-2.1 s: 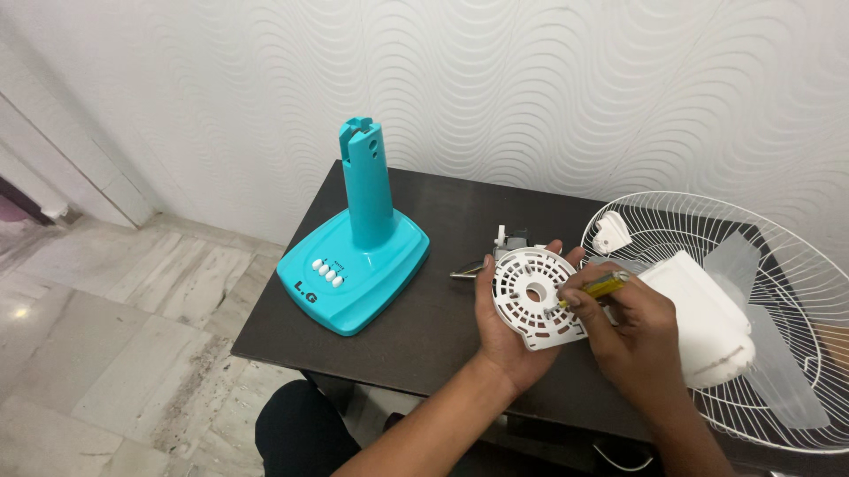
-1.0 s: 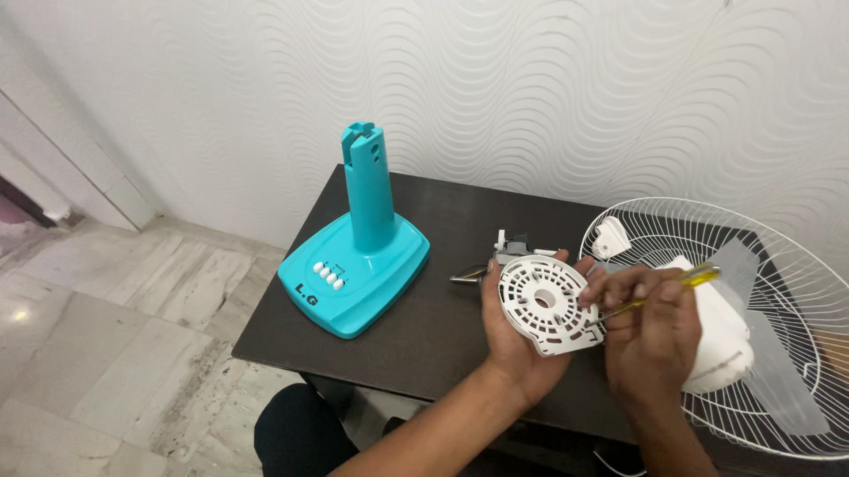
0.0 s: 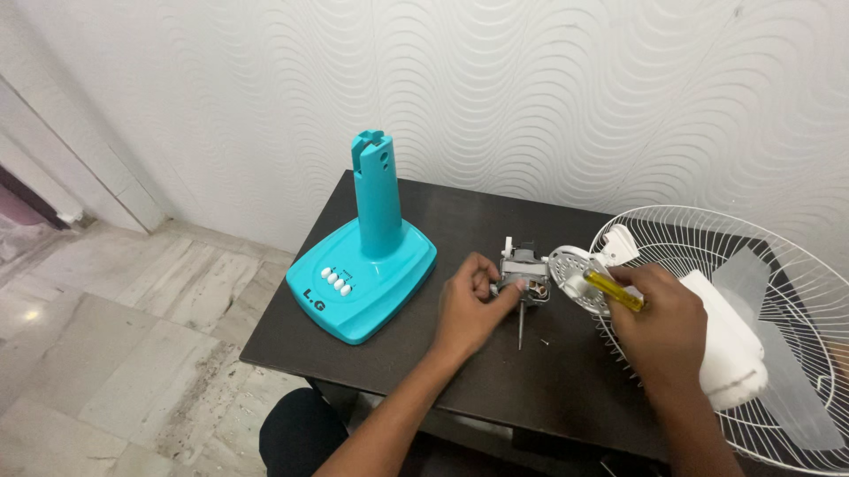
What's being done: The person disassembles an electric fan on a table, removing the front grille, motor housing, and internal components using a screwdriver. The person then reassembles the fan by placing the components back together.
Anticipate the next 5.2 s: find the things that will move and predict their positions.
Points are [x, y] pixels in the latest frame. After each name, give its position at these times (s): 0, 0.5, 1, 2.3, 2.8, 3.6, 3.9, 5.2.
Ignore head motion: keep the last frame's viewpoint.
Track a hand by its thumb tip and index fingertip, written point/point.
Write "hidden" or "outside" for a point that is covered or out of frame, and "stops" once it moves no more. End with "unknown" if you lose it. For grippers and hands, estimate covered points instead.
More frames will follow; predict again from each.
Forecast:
round white slotted motor cover plate: [580, 280] [574, 294] [550, 296] [558, 276] [558, 276] [558, 276] [558, 276] [541, 270]
yellow-handled screwdriver: [618, 293] [608, 297] [562, 259] [568, 315] [565, 315] [565, 326] stops
grey metal fan motor: [524, 274] [521, 270] [503, 259] [506, 260] [505, 260] [502, 254] [502, 254] [494, 260]
left hand: [522, 275]/[499, 277] [542, 296]/[524, 252] [527, 279]/[502, 237] [520, 267]/[503, 236] [477, 235]/[492, 236] [481, 254]/[537, 239] [492, 261]/[536, 241] [509, 231]/[494, 215]
right hand: [607, 293]/[613, 269] [610, 305]/[614, 275] [576, 271]/[578, 255] [575, 322]/[584, 309] [562, 333]/[575, 327] [535, 315]/[528, 291] [539, 310]/[540, 292] [559, 292]/[539, 266]

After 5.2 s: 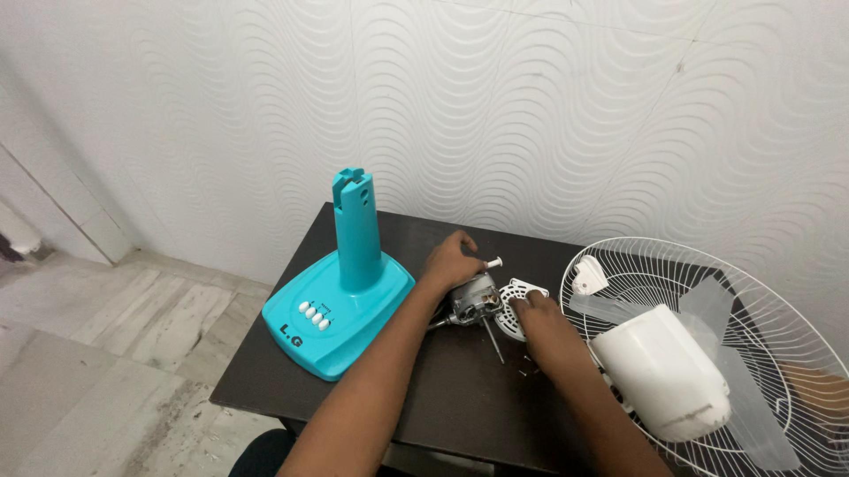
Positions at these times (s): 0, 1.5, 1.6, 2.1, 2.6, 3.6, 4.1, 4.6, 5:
round white slotted motor cover plate: [519, 306] [575, 260] [584, 264] [576, 282] [556, 293] [508, 288] stops
left hand: [488, 266]/[472, 250] [443, 242]/[450, 260] [439, 245]/[450, 263] [433, 254]/[446, 268] [433, 255]/[447, 268] [466, 268]/[455, 277] [491, 377]/[468, 373] outside outside
right hand: [537, 326]/[517, 300] [584, 270]/[586, 253] [591, 276]/[592, 260] [590, 287]/[583, 271] [572, 294]/[564, 275] [475, 329]/[525, 268] stops

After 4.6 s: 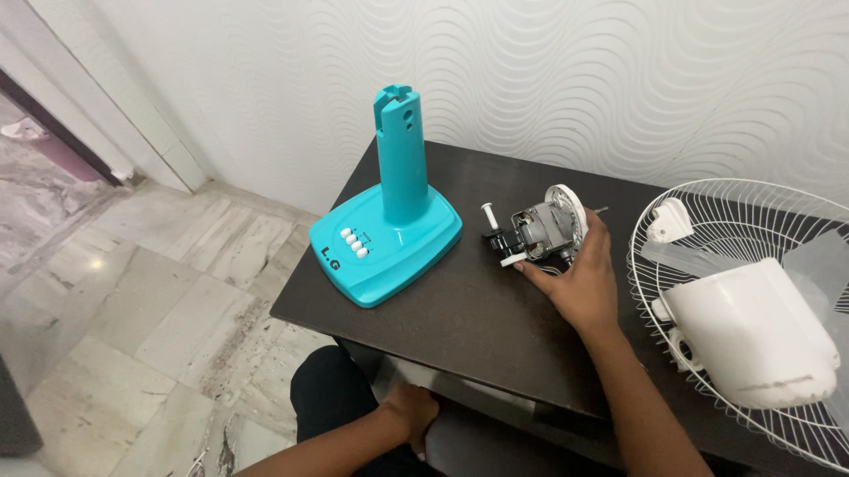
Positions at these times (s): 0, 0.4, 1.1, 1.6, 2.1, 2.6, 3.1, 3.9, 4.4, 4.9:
round white slotted motor cover plate: [568, 219] [569, 218] [571, 220] [582, 208] [584, 217] [578, 215] [575, 217] [603, 186] [585, 193] [570, 208]
grey metal fan motor: [536, 231] [539, 231] [538, 230] [549, 229] [559, 232] [549, 230] [540, 227] [564, 190] [547, 195] [528, 206]
small metal screw: hidden hidden hidden [600, 233] [607, 256] hidden hidden hidden hidden hidden
left hand: [418, 460]/[411, 420] [413, 432]/[413, 423] [534, 404]/[542, 399] [602, 243]/[598, 232] [597, 240]/[581, 200] [567, 264]/[548, 200] [543, 246]/[478, 206] [563, 213]/[494, 147] [534, 215]/[526, 161] [523, 214]/[527, 168]
right hand: [516, 266]/[587, 211] [518, 266]/[587, 211] [537, 265]/[590, 210] [601, 263]/[607, 230] [619, 273]/[617, 262] [613, 292]/[610, 287] [553, 239]/[581, 213] [565, 218]/[607, 177] [571, 238]/[592, 196] [569, 248]/[644, 180]

